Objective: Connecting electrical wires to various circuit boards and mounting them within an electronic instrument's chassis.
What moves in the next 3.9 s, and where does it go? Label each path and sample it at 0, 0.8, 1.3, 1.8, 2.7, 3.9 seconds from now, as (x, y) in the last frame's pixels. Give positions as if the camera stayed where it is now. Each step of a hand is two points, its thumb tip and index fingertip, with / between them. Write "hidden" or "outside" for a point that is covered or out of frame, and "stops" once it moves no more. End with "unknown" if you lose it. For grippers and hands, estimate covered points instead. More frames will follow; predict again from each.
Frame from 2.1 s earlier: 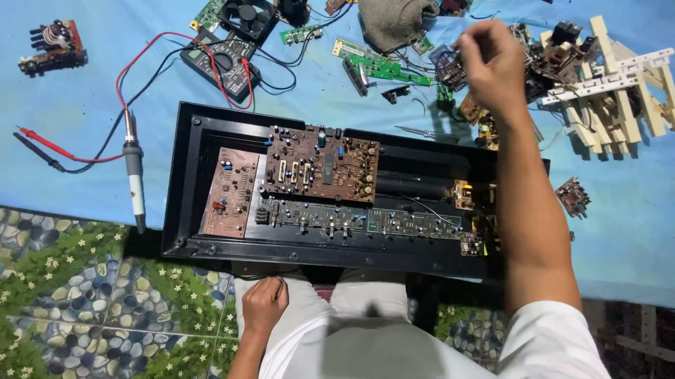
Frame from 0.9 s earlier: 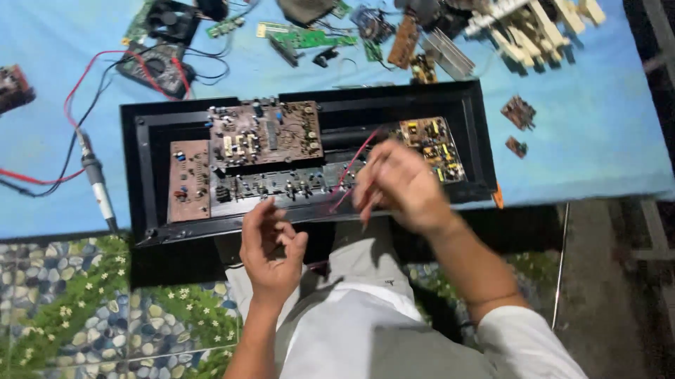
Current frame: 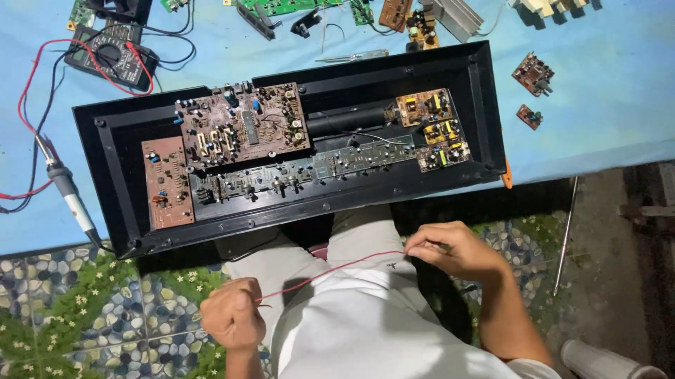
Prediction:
red wire: (332, 270) (354, 265) (370, 253) (385, 261) (479, 222) (503, 150)
left hand: (243, 293)/(249, 321) (263, 288)/(247, 318) (288, 312)/(277, 324) (333, 304)/(316, 316) (415, 253)/(389, 266) (482, 213)/(462, 226)
right hand: (414, 254)/(408, 251) (446, 236)/(442, 228) (465, 207)/(464, 197) (416, 234)/(411, 220) (459, 138)/(463, 131) (458, 97)/(456, 95)

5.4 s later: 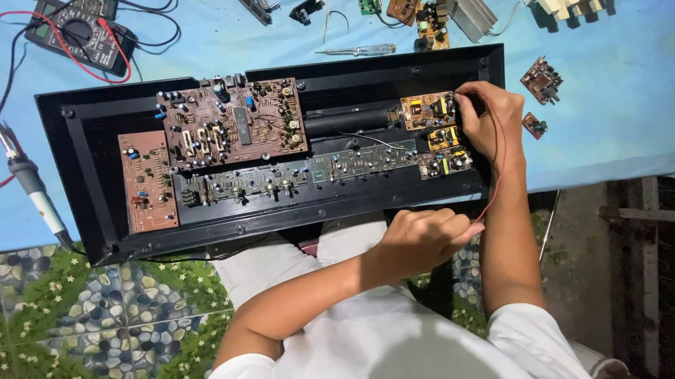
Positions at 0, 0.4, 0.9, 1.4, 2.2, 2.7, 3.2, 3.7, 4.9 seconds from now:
red wire: (503, 153) (499, 154) (446, 102) (453, 129) (423, 145) (413, 144) (424, 131) (396, 66) (402, 80)
left hand: (475, 226)/(452, 236) (464, 218)/(442, 231) (418, 171)/(397, 185) (399, 166)/(382, 173) (356, 186)/(355, 174) (352, 193)/(353, 180) (344, 186)/(336, 174) (228, 167)/(220, 158) (208, 145)/(161, 121)
right hand: (459, 94)/(456, 94) (456, 99)/(454, 96) (424, 179)/(409, 143) (416, 169)/(407, 158) (420, 153)/(416, 145) (409, 156)/(406, 147) (361, 172)/(358, 170) (303, 71)/(306, 70) (306, 71)/(307, 70)

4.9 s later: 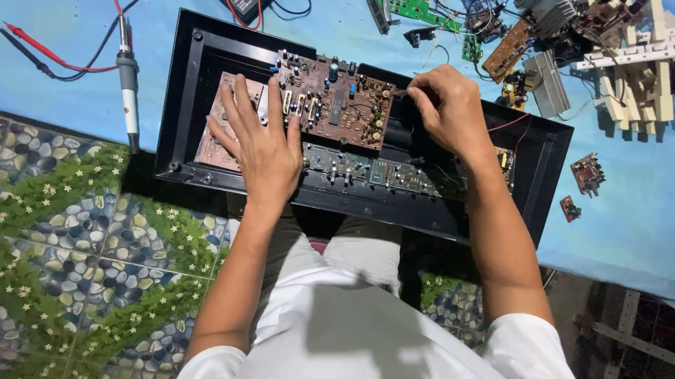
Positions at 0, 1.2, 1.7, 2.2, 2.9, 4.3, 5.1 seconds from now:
red wire: (496, 128) (510, 146) (515, 150) (517, 159) (543, 163) (426, 143) (518, 150)
left hand: (298, 116)/(272, 79) (297, 119)/(281, 81) (296, 121)/(281, 84) (297, 124)/(281, 85) (294, 127)/(283, 94) (408, 151)/(416, 141) (314, 105)/(302, 79)
right hand: (413, 90)/(415, 89) (414, 98)/(414, 96) (413, 100)/(414, 97) (423, 101)/(423, 96) (539, 92)/(538, 84) (439, 140)/(439, 137) (413, 95)/(416, 94)

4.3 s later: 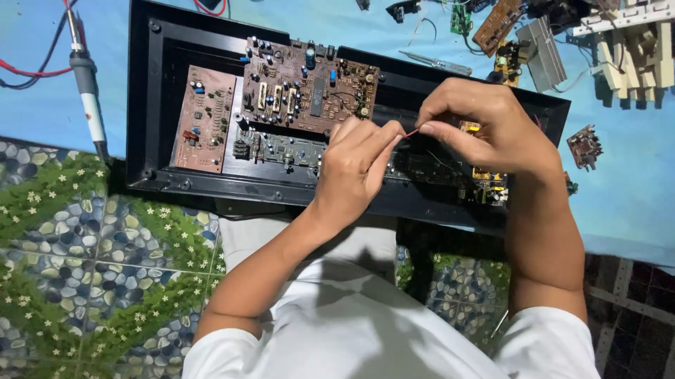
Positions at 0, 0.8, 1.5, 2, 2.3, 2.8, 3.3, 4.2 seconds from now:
red wire: (413, 133) (512, 133) (508, 137) (493, 146) (489, 149) (486, 151) (482, 151) (427, 115)
left hand: (394, 143)/(402, 133) (291, 96)/(275, 68) (289, 99)/(274, 68) (289, 97)/(274, 65) (291, 100)/(275, 68) (292, 99)/(276, 70) (290, 98)/(274, 69) (216, 174)/(226, 166)
right hand: (427, 128)/(427, 125) (399, 77)/(401, 76) (398, 81)/(398, 81) (395, 82)/(395, 78) (394, 82)/(394, 82) (385, 76)/(390, 76) (381, 76)/(385, 76) outside

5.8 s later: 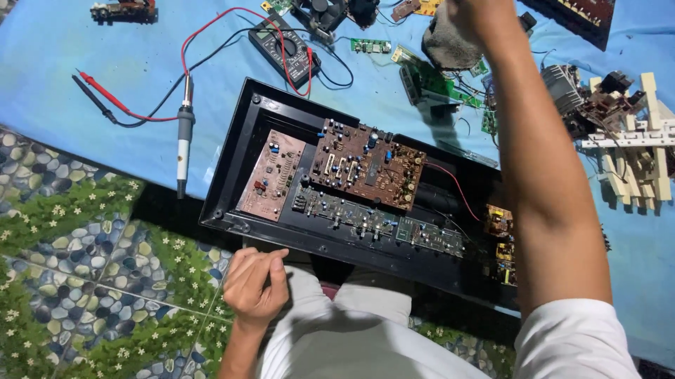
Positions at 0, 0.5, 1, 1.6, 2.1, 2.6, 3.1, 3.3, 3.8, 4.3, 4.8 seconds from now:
black wire: hidden hidden hidden (351, 340) (338, 313) (341, 309) (339, 316) (332, 311) (310, 313) (316, 333) (324, 346)
left hand: (277, 255)/(285, 253) (282, 260)/(290, 258) (324, 277)/(331, 244) (344, 276)/(360, 277) (274, 273)/(292, 270) (306, 276)/(326, 270) (310, 282)/(324, 308) (301, 278)/(319, 296) (254, 267)/(279, 284) (238, 307)/(260, 306) (271, 311)/(298, 308)

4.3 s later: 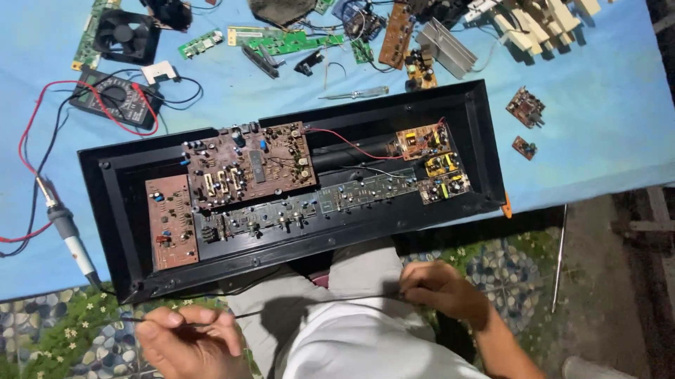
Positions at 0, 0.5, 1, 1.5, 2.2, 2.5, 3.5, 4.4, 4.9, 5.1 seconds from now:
black wire: (258, 313) (282, 317) (307, 322) (296, 313) (327, 282) (369, 252) (369, 203) (363, 205) (359, 206) (358, 206)
left hand: (144, 333)/(176, 320) (185, 319)/(219, 302) (216, 298)/(247, 295) (208, 293)/(238, 287) (239, 283)/(268, 283) (304, 265)/(326, 262) (321, 202)/(347, 207) (307, 208)/(335, 208) stops
right hand: (406, 300)/(405, 299) (395, 287)/(390, 279) (386, 293)/(377, 281) (354, 316)/(344, 314) (453, 236)/(446, 231) (479, 181)/(476, 172) (461, 146)/(456, 146) (453, 153)/(450, 151) stops

